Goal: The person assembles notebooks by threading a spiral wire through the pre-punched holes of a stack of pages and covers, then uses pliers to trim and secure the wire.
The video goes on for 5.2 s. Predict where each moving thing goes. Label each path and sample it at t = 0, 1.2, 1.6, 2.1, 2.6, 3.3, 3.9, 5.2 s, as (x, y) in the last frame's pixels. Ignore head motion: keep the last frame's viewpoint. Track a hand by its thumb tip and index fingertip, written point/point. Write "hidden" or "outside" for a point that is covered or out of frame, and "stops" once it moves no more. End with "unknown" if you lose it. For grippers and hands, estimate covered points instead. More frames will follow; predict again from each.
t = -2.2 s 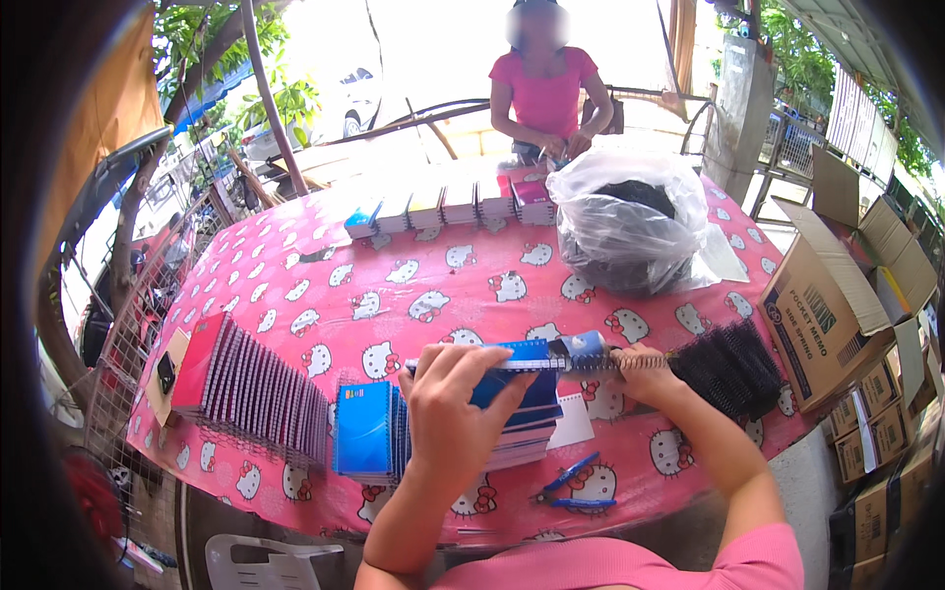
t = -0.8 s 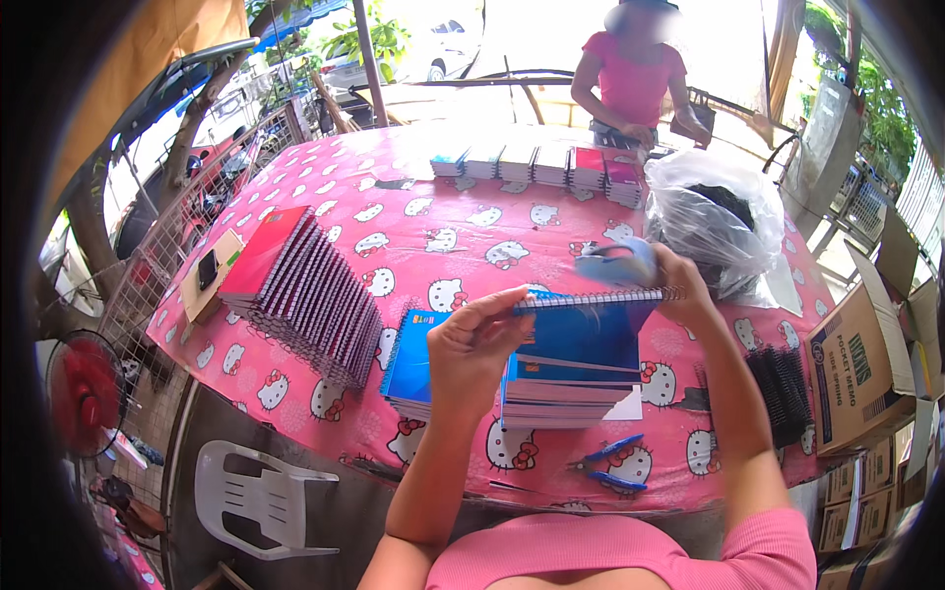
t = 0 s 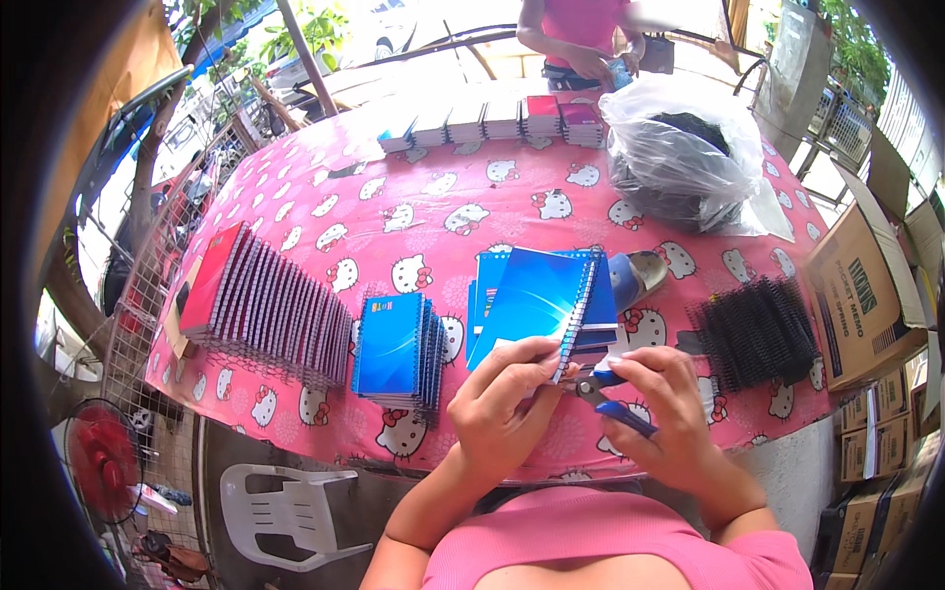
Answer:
blue slide sandal: (635, 277) (635, 277) (635, 277) (635, 277) (635, 277) (635, 277) (635, 277) (569, 218)
blue-handled pliers: (605, 398) (602, 431) stops
blue notebook: (540, 307) (385, 345) stops
blue notebook: (598, 295) (553, 285) (547, 301) (554, 303) (559, 296) (556, 293) (548, 293) (546, 311)
black spiral wire: (577, 314) (415, 347) stops
black spiral wire: hidden hidden hidden hidden (709, 316) (643, 277) (610, 275) (572, 280)
left hand: (565, 375)/(552, 363) (332, 370)/(304, 362) (516, 310)/(482, 239) (568, 291)/(560, 277) (565, 284)/(558, 266) (582, 287)/(561, 273) (581, 300)/(567, 279) (503, 299)/(473, 262)
right hand: (600, 420)/(615, 369) (584, 287)/(597, 252) (574, 302)/(606, 255) (566, 329)/(585, 283) (702, 320)/(709, 307) (628, 291)/(625, 265) (618, 287)/(622, 265) (602, 224)/(577, 186)

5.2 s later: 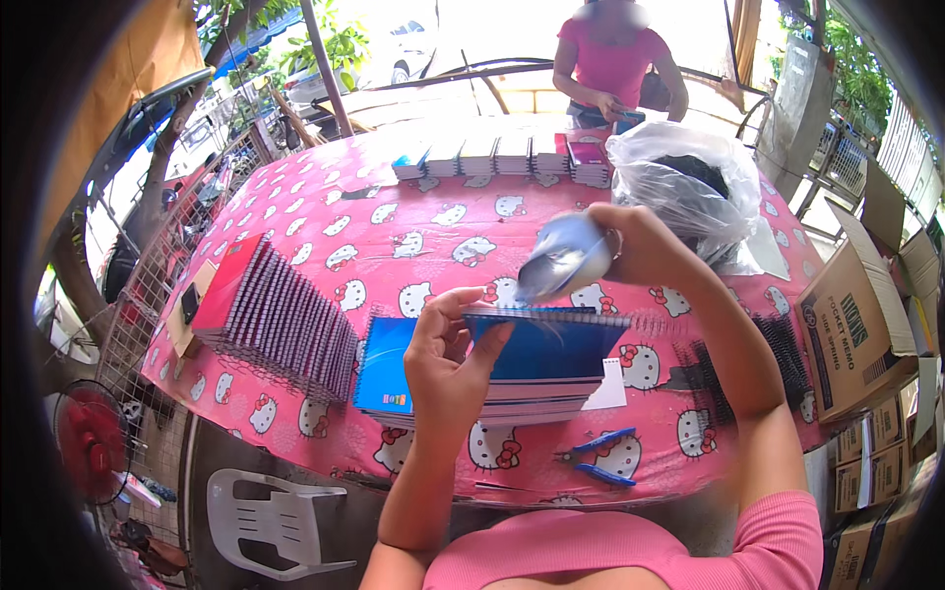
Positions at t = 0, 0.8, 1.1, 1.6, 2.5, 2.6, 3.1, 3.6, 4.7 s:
blue slide sandal: (569, 257) (611, 310) stops
blue-handled pliers: (594, 457) (594, 457) (608, 444) (563, 436) (602, 453) stops
blue notebook: (543, 342) (501, 311) (525, 343) (509, 344) (392, 373) stops
blue notebook: hidden (573, 348) (573, 348) (573, 348) (545, 323) (551, 320) (552, 338) (533, 338) (528, 337)
black spiral wire: (569, 314) (551, 301) (561, 347) (540, 346) (362, 366) stops
black spiral wire: hidden hidden hidden hidden hidden hidden (687, 352) (632, 319) (577, 327)
left hand: (504, 329)/(479, 294) (542, 389)/(530, 383) (552, 396)/(538, 382) (514, 388)/(507, 379) (417, 344)/(410, 301) (432, 342)/(412, 279) (550, 319)/(554, 300) (549, 327)/(540, 304) (551, 342)/(539, 316)
right hand: (599, 263)/(578, 227) (607, 425)/(619, 383) (600, 466)/(606, 420) (576, 445)/(555, 427) (583, 313)/(597, 294) (595, 316)/(614, 297) (674, 361)/(695, 349) (647, 332)/(641, 316) (603, 321)/(594, 296)

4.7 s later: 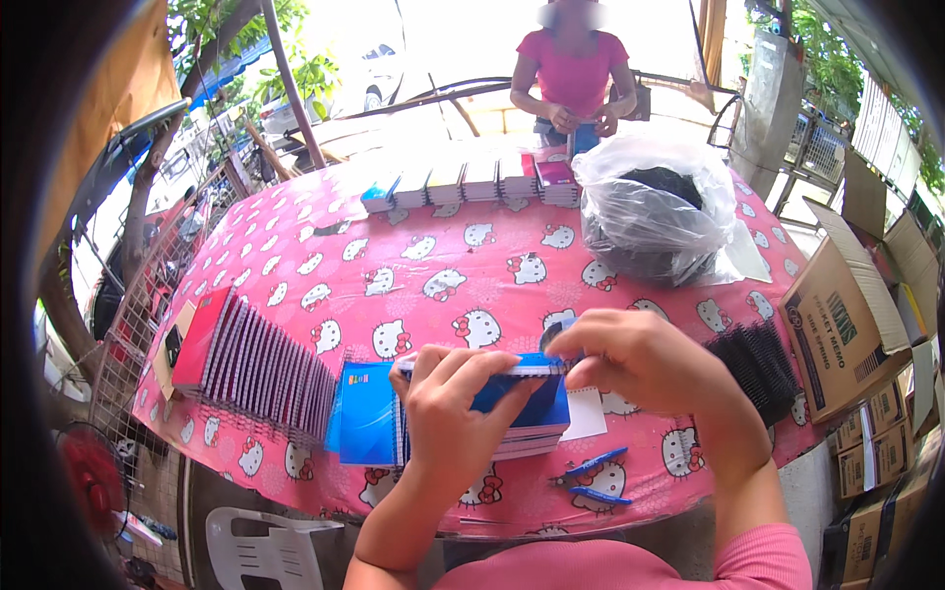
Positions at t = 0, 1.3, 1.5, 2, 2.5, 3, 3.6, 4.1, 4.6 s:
blue slide sandal: (561, 336) (581, 287) (558, 292) (588, 322) (593, 354) stops
blue-handled pliers: (588, 481) (588, 481) (588, 481) (588, 481) (591, 486) (625, 452) (533, 478) (575, 489) (575, 489)
blue notebook: (495, 383) (509, 385) (515, 393) (505, 377) (483, 382) (486, 385) (479, 385) (359, 409) (359, 409)
black spiral wire: (546, 367) (546, 352) (531, 360) (523, 358) (525, 367) (524, 391) (507, 383) (331, 406) (331, 406)
left hand: (521, 383)/(506, 359) (473, 362)/(443, 333) (455, 373)/(431, 342) (479, 386)/(460, 369) (531, 431)/(525, 419) (518, 437)/(500, 437) (483, 436)/(465, 449) (324, 423)/(332, 417) (334, 482)/(334, 472)
right hand: (573, 359)/(562, 335) (560, 315)/(534, 280) (541, 328)/(514, 287) (623, 344)/(627, 321) (593, 495)/(592, 445) (611, 473)/(627, 432) (552, 492)/(532, 477) (430, 486)/(447, 472) (529, 559)/(531, 543)

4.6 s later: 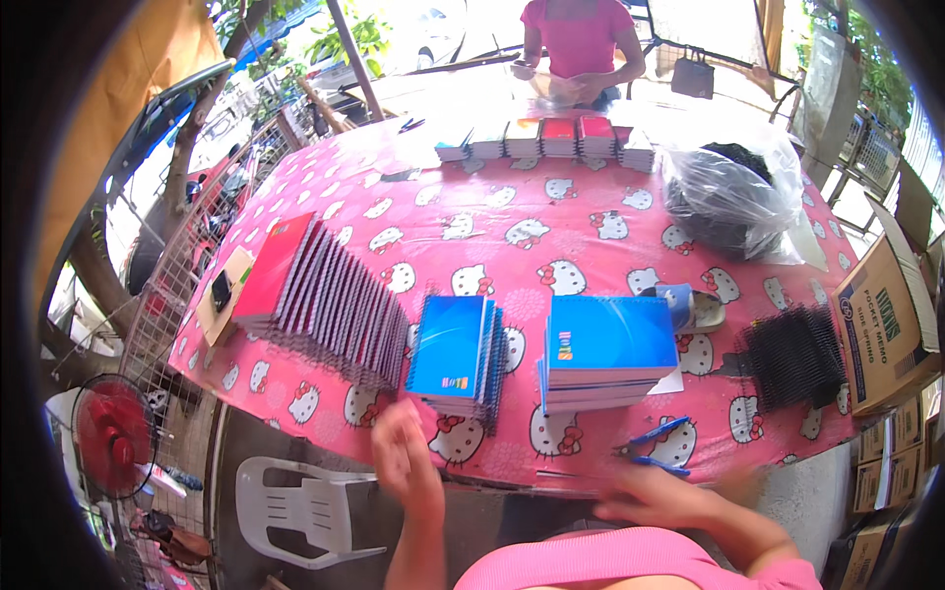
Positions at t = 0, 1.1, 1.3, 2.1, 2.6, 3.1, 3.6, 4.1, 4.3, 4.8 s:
blue notebook: (611, 333) (611, 333) (611, 333) (604, 337) (611, 358) (623, 366) (632, 355) (640, 351) (622, 364) (643, 367)
stack of unbound blue notebooks: (608, 354) (608, 354) (608, 354) (605, 356) (612, 374) (638, 403) stops
left hand: (409, 428)/(409, 416) (527, 548)/(520, 540) (530, 528)/(575, 514) (514, 376)/(538, 368) (533, 389)/(559, 380) (543, 408)/(530, 360) (598, 371)/(585, 306) (648, 346)/(630, 296) (615, 367)/(592, 310) (668, 365)/(656, 345)
right hand: (602, 517)/(603, 501) (659, 567)/(667, 570) (673, 507)/(687, 487) (675, 366)/(637, 376) (668, 390)/(636, 393) (678, 338)/(678, 299) (658, 359)/(680, 324) (663, 368)/(697, 335) (647, 387)/(673, 346) (711, 352)/(726, 322)

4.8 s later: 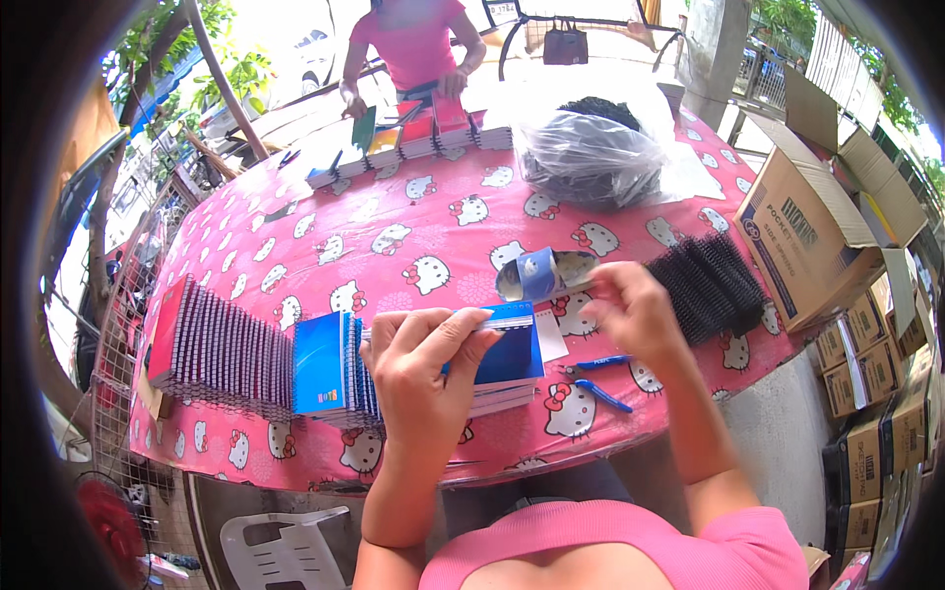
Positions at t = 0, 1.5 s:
black spiral wire: (583, 288) (542, 321)
left hand: (496, 333)/(480, 315) (514, 344)/(491, 313)
right hand: (585, 309)/(595, 276) (566, 261)/(558, 235)

